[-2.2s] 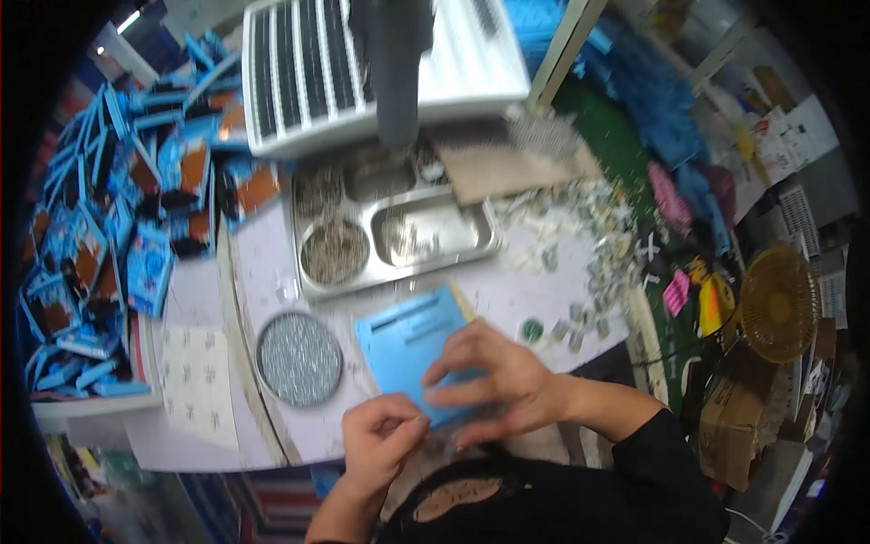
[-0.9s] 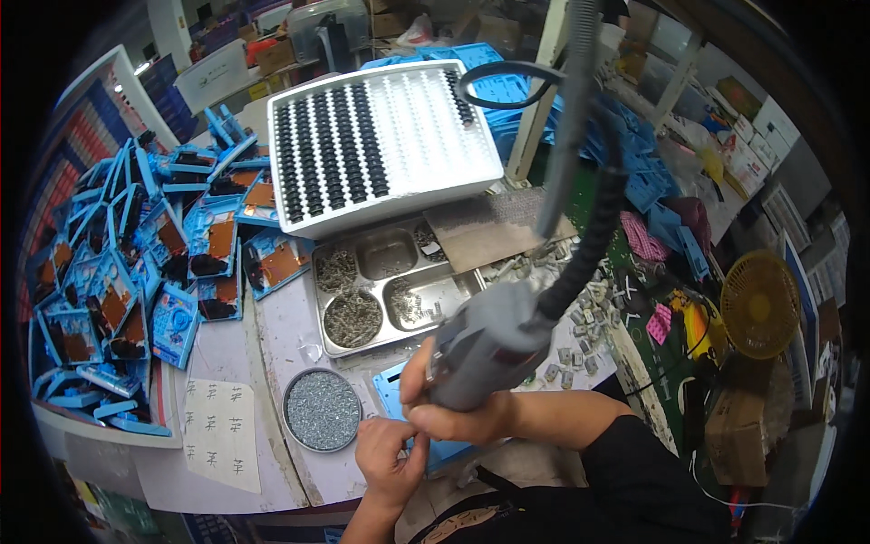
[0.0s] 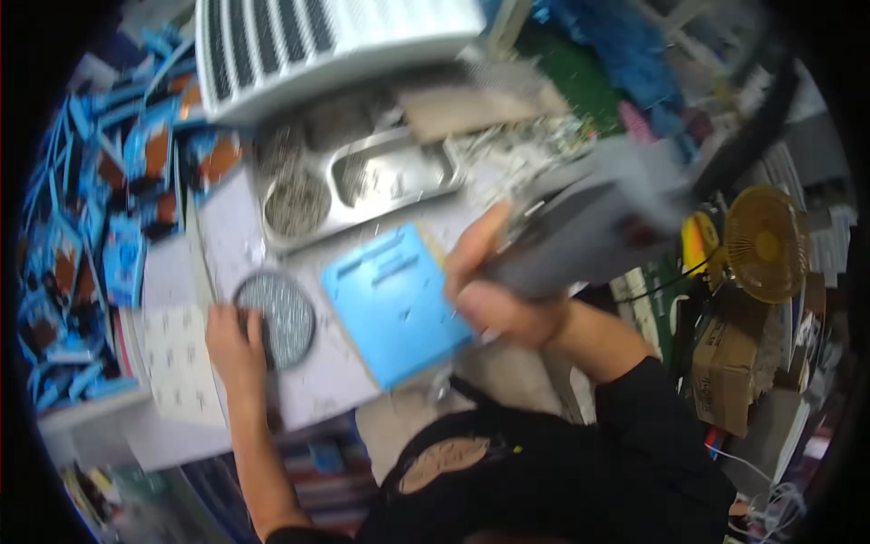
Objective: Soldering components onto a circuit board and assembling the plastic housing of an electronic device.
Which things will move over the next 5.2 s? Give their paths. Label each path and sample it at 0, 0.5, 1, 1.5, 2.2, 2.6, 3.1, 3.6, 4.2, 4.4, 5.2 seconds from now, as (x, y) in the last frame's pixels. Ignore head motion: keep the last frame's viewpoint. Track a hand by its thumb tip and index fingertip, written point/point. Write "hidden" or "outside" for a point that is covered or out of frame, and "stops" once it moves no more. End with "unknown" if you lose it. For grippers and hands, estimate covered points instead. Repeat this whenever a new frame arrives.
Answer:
gray electric screwdriver: (571, 238) (560, 304) (551, 363) (501, 348) (422, 166) (397, 149) (313, 306) (288, 212) (282, 199) (301, 234) (253, 397)
closed blue plastic housing: (397, 305) (397, 305) (387, 306) (389, 307) (393, 304) (398, 304) (402, 302) (402, 302) (390, 306) (384, 314) (338, 333)
left hand: (254, 318)/(246, 323) (273, 317)/(263, 329) (408, 334)/(399, 329) (411, 334)/(400, 334) (412, 338)/(402, 331) (413, 335)/(399, 333) (404, 346)/(388, 342) (340, 343)/(328, 353) (399, 344)/(388, 347) (399, 343)/(385, 345) (372, 355)/(357, 348)
right hand: (454, 302)/(457, 261) (497, 338)/(506, 292) (478, 373)/(492, 350) (438, 363)/(451, 339) (408, 205)/(428, 191) (367, 201)/(370, 178) (396, 342)/(372, 292) (292, 227)/(274, 211) (268, 257)/(290, 241) (281, 288)/(301, 268) (295, 391)/(291, 340)

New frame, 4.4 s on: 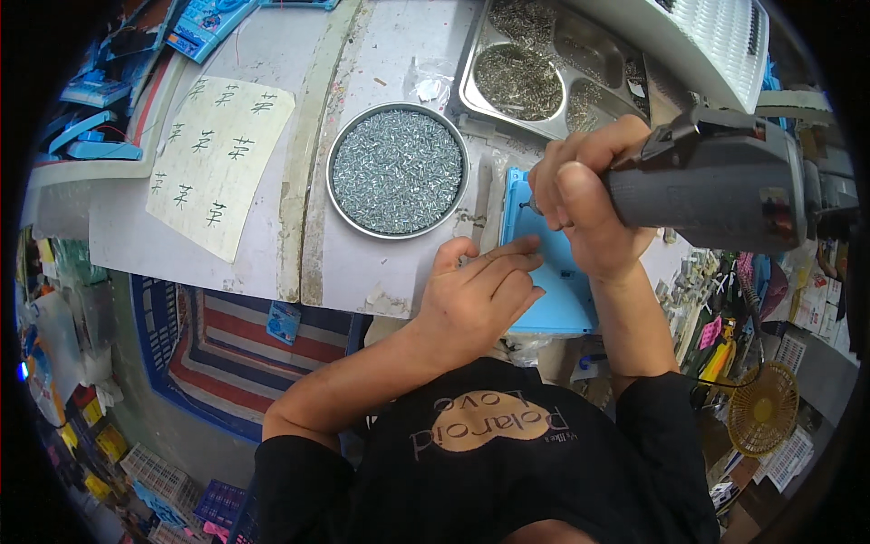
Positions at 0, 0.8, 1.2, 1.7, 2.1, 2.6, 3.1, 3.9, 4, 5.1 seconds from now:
gray electric screwdriver: (700, 184) (739, 391) (684, 377) (694, 429) (701, 455) (613, 492) (780, 352) (769, 367) (777, 376) (802, 258)
closed blue plastic housing: (551, 258) (550, 262) (550, 262) (550, 262) (550, 262) (558, 266) (578, 263) (573, 267) (564, 265) hidden
left hand: (533, 292)/(523, 287) (511, 290)/(510, 276) (399, 191)/(390, 177) (484, 283)/(483, 276) (498, 313)/(503, 305) (507, 314)/(523, 283) (548, 288)/(579, 264) (560, 232)/(575, 199) (568, 214)/(578, 181) outside
right hand: (545, 168)/(578, 167) (704, 382)/(680, 299) (563, 345)/(586, 286) (595, 392)/(607, 323) (651, 430)/(648, 349) (499, 402)/(530, 388) (733, 309)/(736, 274) (700, 328)/(702, 294) (716, 334)/(718, 299) (760, 250)/(768, 187)

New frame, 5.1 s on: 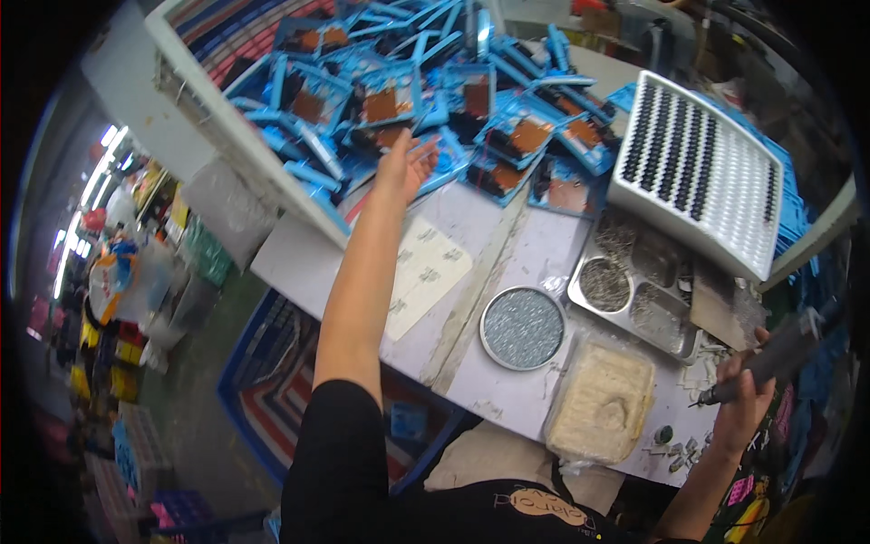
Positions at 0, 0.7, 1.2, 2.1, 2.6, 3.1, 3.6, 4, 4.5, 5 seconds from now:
gray electric screwdriver: (771, 362) (743, 243) stops
open blue housing with circuit board: (385, 101) (524, 195) (612, 402) (607, 398) (600, 398) (599, 398) (602, 402) (609, 392) (606, 389) (602, 389)
open blue housing with circuit board: (381, 137) (447, 223) (466, 261) stops
left hand: (405, 132)/(421, 140) (490, 249)/(495, 245) (549, 427)/(560, 374) (590, 477)/(611, 462) (529, 459)/(523, 457) (545, 451)/(551, 440) (546, 451)/(554, 441) (554, 440)/(559, 432) (553, 442)/(561, 429) (546, 442)/(556, 429)
right hand: (744, 374)/(760, 329) (669, 368)/(638, 357) (635, 409)/(644, 396) (609, 484)/(615, 471) (555, 455)/(565, 430) (612, 440)/(621, 428) (773, 224)/(776, 214) (786, 216)/(788, 210) (625, 434)/(630, 424) (613, 440)/(619, 426)

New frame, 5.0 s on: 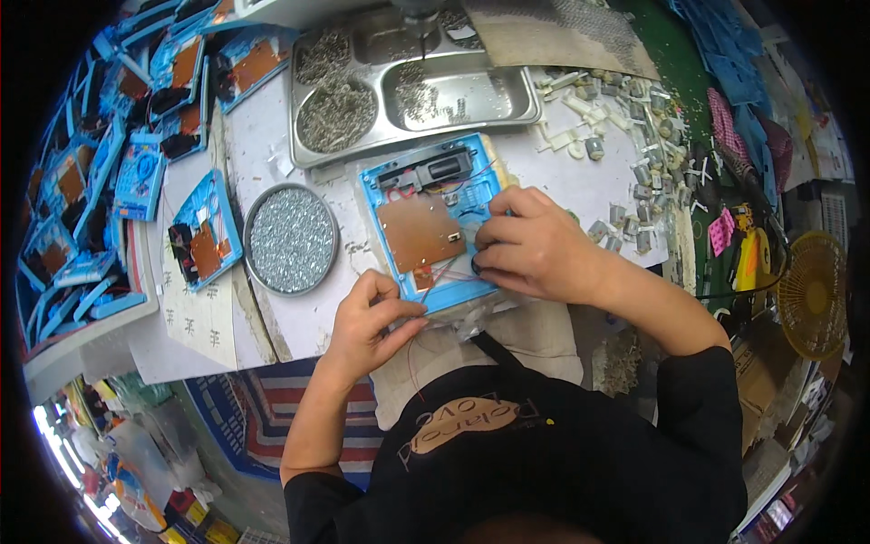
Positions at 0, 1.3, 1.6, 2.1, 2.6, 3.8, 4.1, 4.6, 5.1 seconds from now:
white plastic latch with pin: hidden (600, 164) (590, 165) (588, 169) (586, 164) (628, 209) (634, 235) (561, 219) (485, 226)
small metal spring: hidden hidden (448, 86) hidden hidden hidden hidden (478, 233) (456, 235)
left hand: (421, 328)/(417, 310) (436, 118)/(428, 110) (446, 98)/(442, 86) (432, 94)/(428, 87) (483, 84)/(474, 72) (482, 251)/(477, 240) (476, 250)/(478, 232) (468, 242)/(465, 232) (443, 236)/(437, 233)
right hand: (495, 277)/(485, 261) (601, 179)/(607, 157) (588, 179)/(594, 157) (586, 184)/(590, 160) (587, 183)/(587, 155) (648, 227)/(619, 192) (658, 250)/(623, 231) (567, 243)/(566, 212) (515, 238)/(504, 216)

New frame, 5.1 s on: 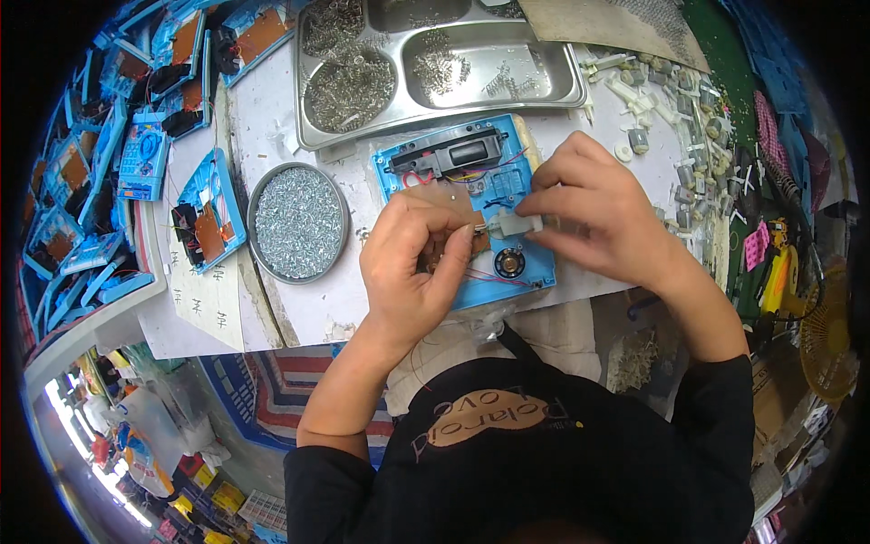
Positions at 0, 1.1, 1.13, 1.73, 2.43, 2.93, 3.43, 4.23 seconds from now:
small silver motor: hidden (650, 79) (637, 75) (607, 168) (658, 210) (691, 226) (606, 215) (550, 261)
small white plastic cam: hidden hidden hidden hidden hidden hidden (570, 274) (544, 284)
left hand: (466, 230)/(459, 227) (460, 244)/(455, 240) (461, 245)/(455, 240) (607, 199)/(586, 192) (630, 19)/(610, 5) (633, 11)/(628, 10) (561, 274)/(569, 256) (531, 293)/(518, 267)
right hand: (545, 237)/(535, 213) (647, 83)/(657, 81) (641, 81)/(653, 81) (614, 222)/(639, 182) (665, 235)/(668, 222) (685, 252)/(689, 200) (620, 228)/(604, 200) (561, 289)/(540, 238)

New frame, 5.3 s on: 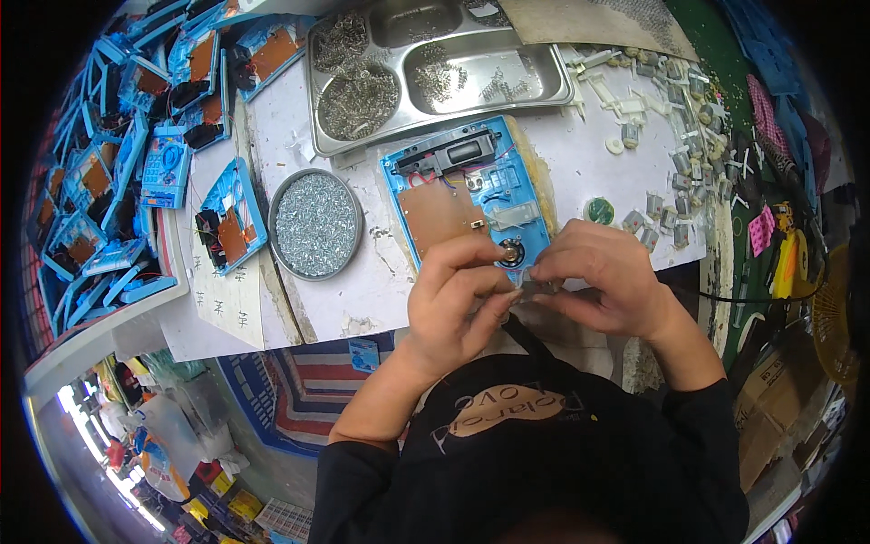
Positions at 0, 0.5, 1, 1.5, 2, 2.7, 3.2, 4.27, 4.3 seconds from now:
small silver motor: (540, 283) (589, 203) (519, 184) (512, 177) hidden hidden hidden hidden hidden
left hand: (507, 290)/(501, 281) (463, 210)/(448, 168) (453, 245)/(459, 227) (450, 252)/(460, 227) (432, 242)/(434, 223) (482, 184)/(483, 162) (471, 180)/(471, 171) (490, 185)/(487, 174) (490, 186)/(486, 174)
right hand: (544, 299)/(541, 273) (590, 221)/(589, 185) (535, 195)/(529, 171) (526, 183)/(521, 163) (469, 195)/(464, 184) (499, 175)/(508, 161) (496, 179)/(501, 164) (819, 236)/(812, 220) (823, 232)/(817, 215)

